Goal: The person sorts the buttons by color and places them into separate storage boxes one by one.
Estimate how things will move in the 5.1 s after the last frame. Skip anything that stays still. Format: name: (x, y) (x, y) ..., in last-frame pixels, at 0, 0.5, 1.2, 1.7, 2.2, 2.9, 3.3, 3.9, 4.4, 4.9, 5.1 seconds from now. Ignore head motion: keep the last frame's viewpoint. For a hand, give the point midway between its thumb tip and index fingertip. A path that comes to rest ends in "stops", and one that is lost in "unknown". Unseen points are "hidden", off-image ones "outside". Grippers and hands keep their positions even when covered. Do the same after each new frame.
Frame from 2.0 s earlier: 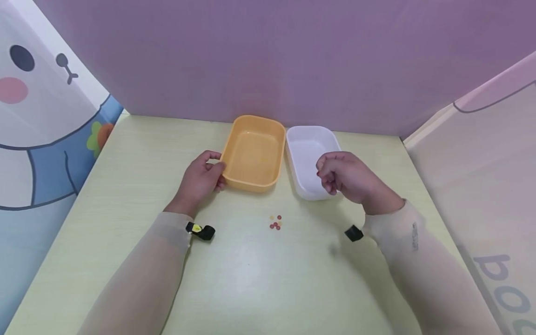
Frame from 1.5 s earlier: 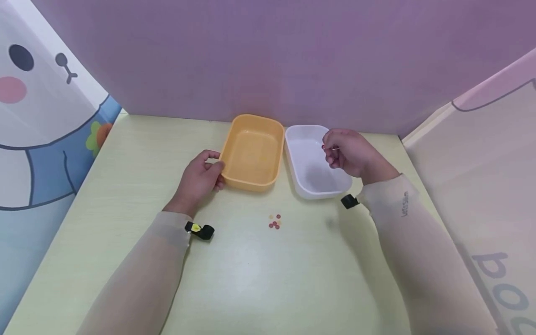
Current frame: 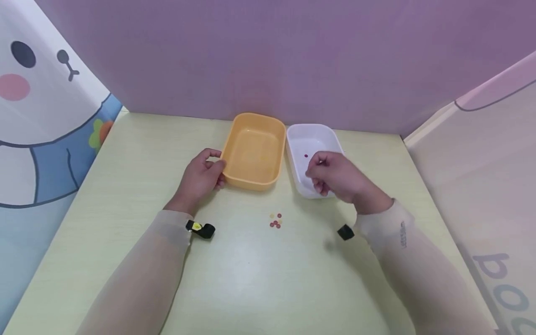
small yellow button: (281, 221) (281, 221) hidden hidden (281, 220) (282, 219) (283, 220) (283, 221) (286, 212) (292, 184) (292, 174)
right hand: (308, 174) (287, 216) (280, 222) (278, 223) (281, 221) (283, 221) (283, 220) (284, 220) (288, 213) (294, 187) (294, 176)

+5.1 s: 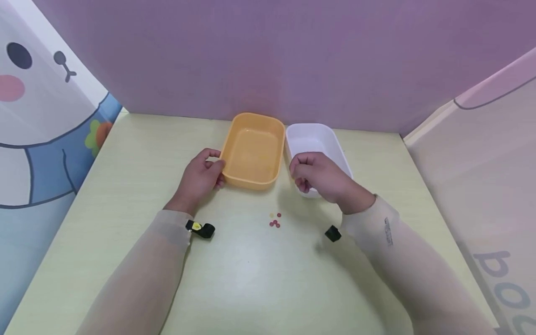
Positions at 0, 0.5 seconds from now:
small yellow button: (291, 173) (283, 144)
right hand: (293, 175) (285, 151)

